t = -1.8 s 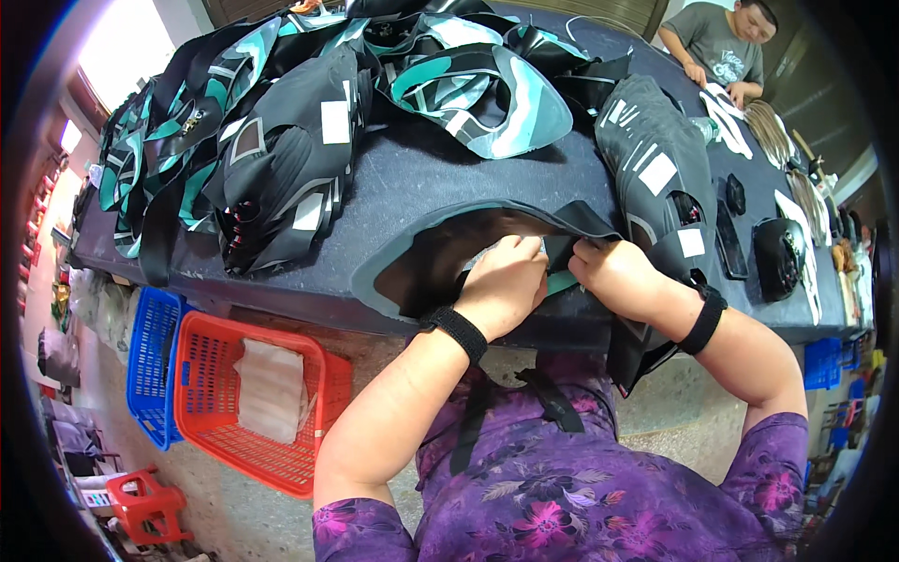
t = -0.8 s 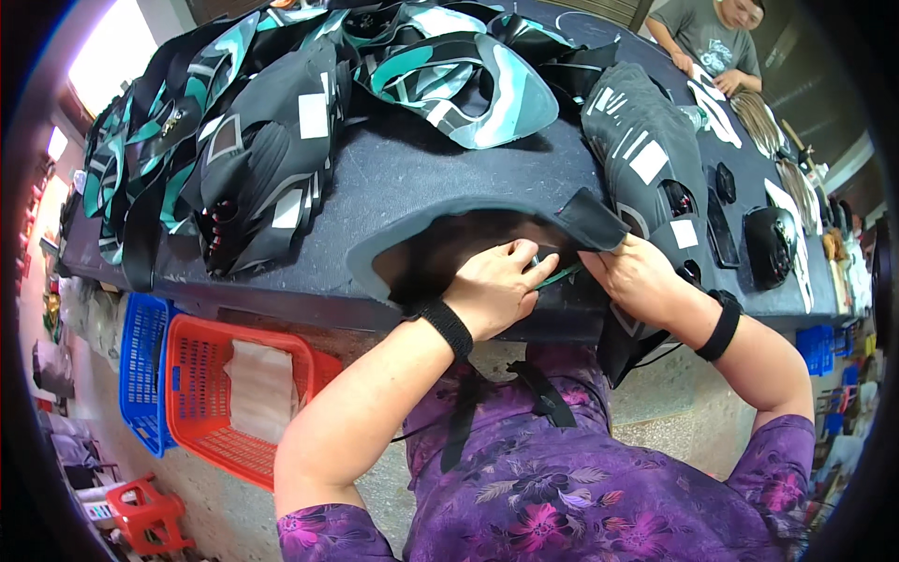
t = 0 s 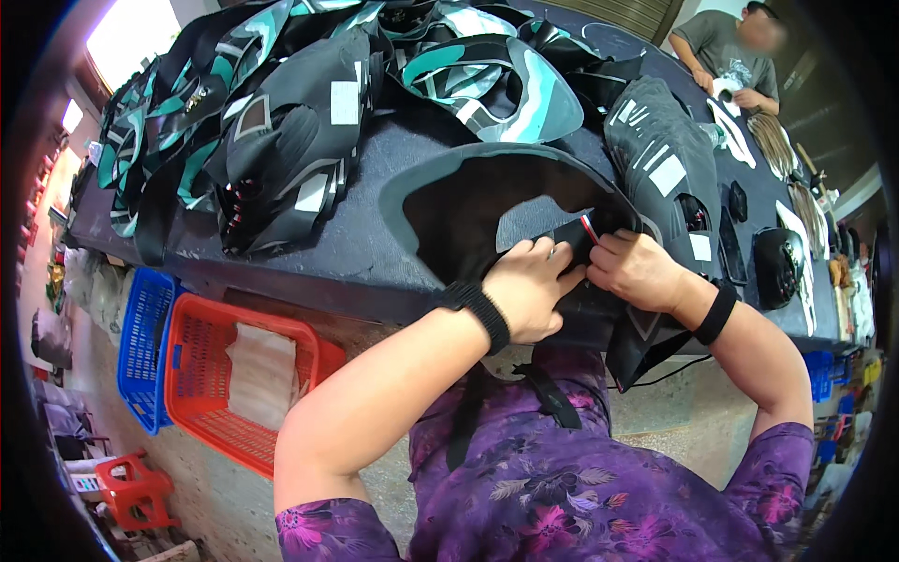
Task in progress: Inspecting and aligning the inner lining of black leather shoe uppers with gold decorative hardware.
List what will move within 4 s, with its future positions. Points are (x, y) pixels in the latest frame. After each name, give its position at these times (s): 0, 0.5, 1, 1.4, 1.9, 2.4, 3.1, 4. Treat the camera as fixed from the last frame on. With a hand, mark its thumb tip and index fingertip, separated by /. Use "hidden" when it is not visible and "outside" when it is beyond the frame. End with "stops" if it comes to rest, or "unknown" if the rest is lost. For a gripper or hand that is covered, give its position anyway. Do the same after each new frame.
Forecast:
black leather shoe upper with gold buckle and lining: (503, 214) (484, 235) (499, 234) (502, 229) (517, 226) stops
left hand: (549, 311)/(575, 270) (472, 329)/(504, 276) (469, 314)/(516, 277) (469, 310)/(479, 262) (470, 315)/(496, 276) (508, 317)/(500, 279) (500, 307)/(495, 252) (462, 290)/(491, 266)
right hand: (605, 281)/(606, 273) (554, 276)/(549, 248) (561, 291)/(528, 260) (569, 272)/(568, 253) (545, 318)/(528, 276) (544, 306)/(533, 276) (534, 253)/(544, 253) (538, 308)/(517, 274)

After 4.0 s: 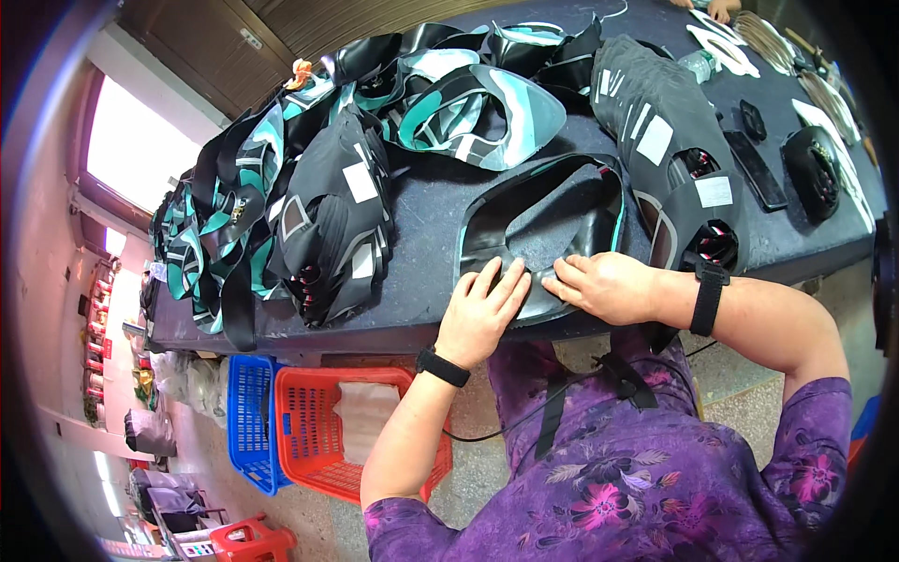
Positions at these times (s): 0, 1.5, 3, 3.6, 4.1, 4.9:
black leather shoe upper with gold buckle and lining: (542, 233) (545, 231) (552, 232) (535, 198) (571, 236) (576, 150)
left hand: (508, 305)/(527, 277) (519, 323)/(536, 293) (502, 309)/(521, 267) (471, 189)/(489, 153) (534, 225)/(529, 162) (545, 309)/(541, 245)
right hand: (581, 301)/(552, 276) (563, 335)/(536, 272) (561, 323)/(530, 326) (571, 168)/(552, 151) (598, 164)/(574, 162) (614, 137)/(589, 135)

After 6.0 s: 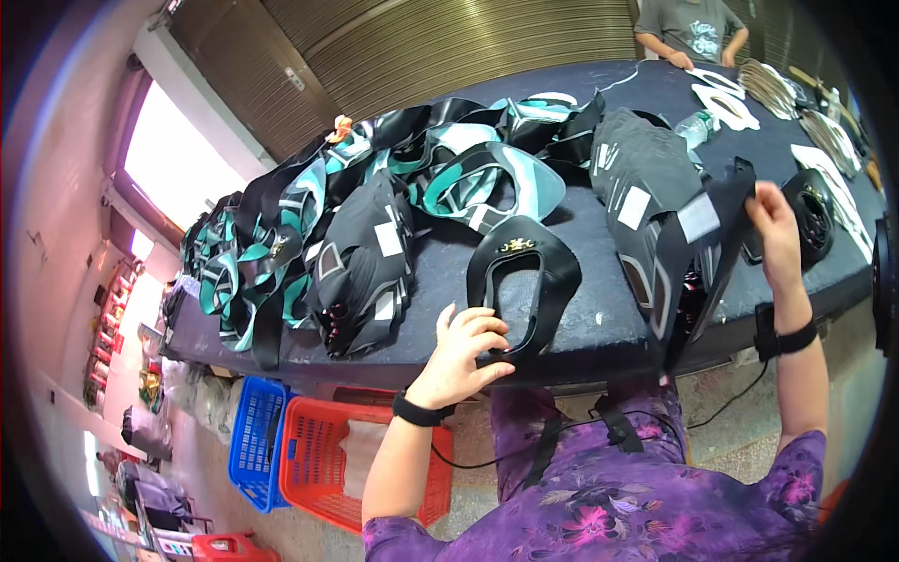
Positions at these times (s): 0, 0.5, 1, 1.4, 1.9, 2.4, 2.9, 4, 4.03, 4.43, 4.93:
black leather shoe upper with gold buckle and lining: (523, 288) (523, 289) (532, 292) (538, 294) (558, 296) (562, 293) (566, 296) (510, 297) (510, 299) (533, 313) (538, 372)
dark gray shoe lining with white label: (698, 246) (669, 228) (663, 235) stops
left hand: (509, 373)/(504, 351) (525, 365)/(515, 354) (562, 368)/(541, 343) (567, 365)/(555, 348) (563, 361)/(560, 362) (566, 359)/(565, 360) (567, 355)/(570, 340) (443, 314)/(479, 305) (442, 314)/(476, 307) (484, 314)/(492, 295) (466, 300)/(453, 262)
right hand: (746, 200)/(742, 193) (694, 184)/(690, 157) (570, 358)/(554, 324) (575, 359)/(568, 335) (583, 376)/(577, 350) (586, 375)/(580, 353) (590, 355)/(584, 337) (618, 397)/(615, 389) (620, 399)/(617, 391) (622, 416)/(619, 408) (641, 457)/(639, 441)

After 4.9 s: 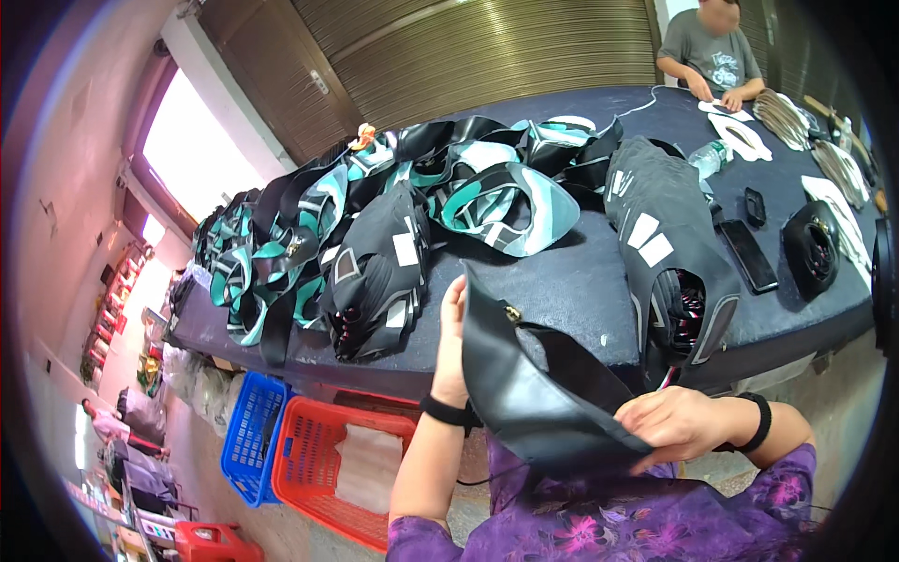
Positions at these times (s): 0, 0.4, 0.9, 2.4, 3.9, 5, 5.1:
black leather shoe upper with gold buckle and lining: (541, 386) (584, 348) (578, 360) (588, 363) (578, 367) (629, 334) (642, 324)
left hand: (476, 314)/(466, 277) (538, 335)/(503, 290) (517, 326)/(507, 304) (542, 356)/(535, 323) (453, 374)/(457, 345) (553, 329)/(563, 305) (548, 326)/(561, 299)
right hand: (635, 473)/(634, 458) (727, 409)/(689, 385) (726, 395)/(690, 401) (673, 335)/(658, 351) (699, 332)/(678, 349) (695, 441)/(686, 396) (699, 438)/(697, 395)

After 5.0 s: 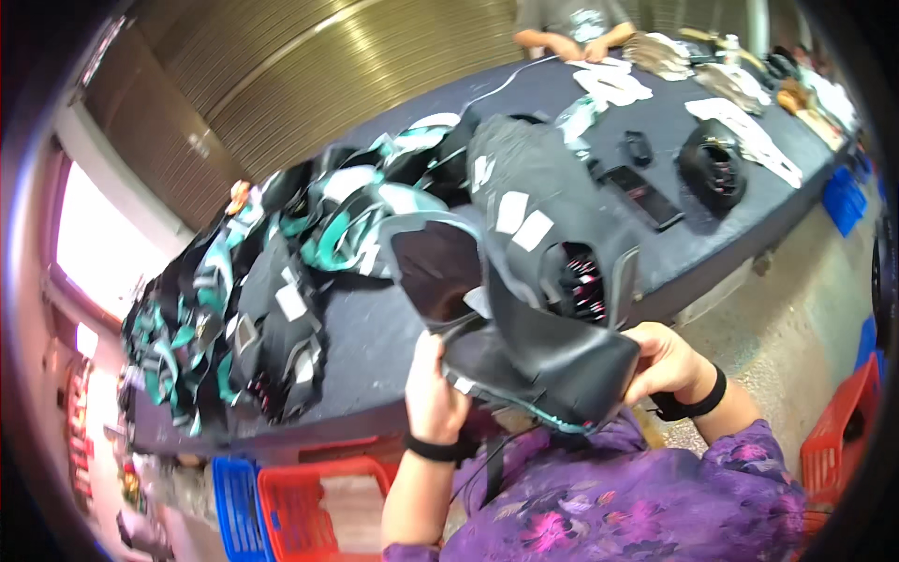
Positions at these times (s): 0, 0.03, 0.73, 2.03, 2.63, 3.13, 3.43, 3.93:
black leather shoe upper with gold buckle and lining: (506, 330) (515, 318) (711, 165) (702, 168) stops
black leather shoe upper with gold buckle and teal inside: (372, 229) (372, 229) (372, 229) (313, 209) (419, 320) (415, 325) stops
dark gray shoe lining with white label: (562, 253) (562, 253) (562, 253) (554, 243) (555, 248) (558, 247) (541, 261) (515, 261)
left hand: (437, 344)/(443, 316) (428, 344)/(437, 312) (371, 365)/(374, 357) (284, 260)/(284, 256) (382, 353)/(376, 339) (379, 355)/(363, 345) (373, 365)/(369, 367) (373, 386)/(364, 373)
right hand: (625, 410)/(597, 370) (628, 406)/(608, 366) (712, 196)/(721, 181) (588, 367)/(576, 337) (584, 375)/(578, 361) (596, 371)/(584, 357) (624, 347)/(623, 334) (623, 317)/(618, 295)

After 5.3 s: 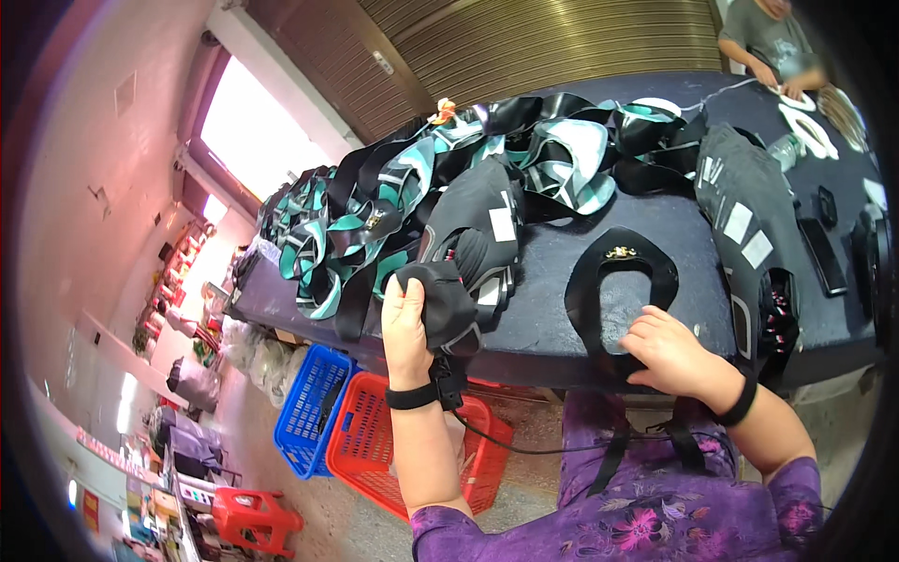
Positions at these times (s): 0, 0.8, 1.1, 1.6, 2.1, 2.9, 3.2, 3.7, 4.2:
black leather shoe upper with gold buckle and teal inside: (621, 295) (690, 261) (655, 296) (660, 333) (614, 315) (625, 317) (622, 316) (621, 317) (621, 324)
dark gray shoe lining with white label: (447, 278) (660, 306) (686, 282) (669, 320) (625, 330) (630, 324) (627, 321) (625, 323) (623, 328)
left hand: (411, 279)/(422, 271) (652, 351)/(657, 339) (650, 349)/(659, 328) (569, 263)/(614, 262) (566, 310)/(555, 276) (574, 312)/(579, 289) (625, 374)/(641, 360) (624, 421)/(627, 384) (620, 410)/(620, 378)
right hand: (635, 373)/(628, 341) (721, 307)/(722, 263) (681, 369)/(683, 345) (674, 435)/(678, 429) (645, 414)/(633, 395) (653, 412)/(649, 399) (652, 414)/(649, 400) (651, 413)/(641, 382) (642, 401)/(635, 376)

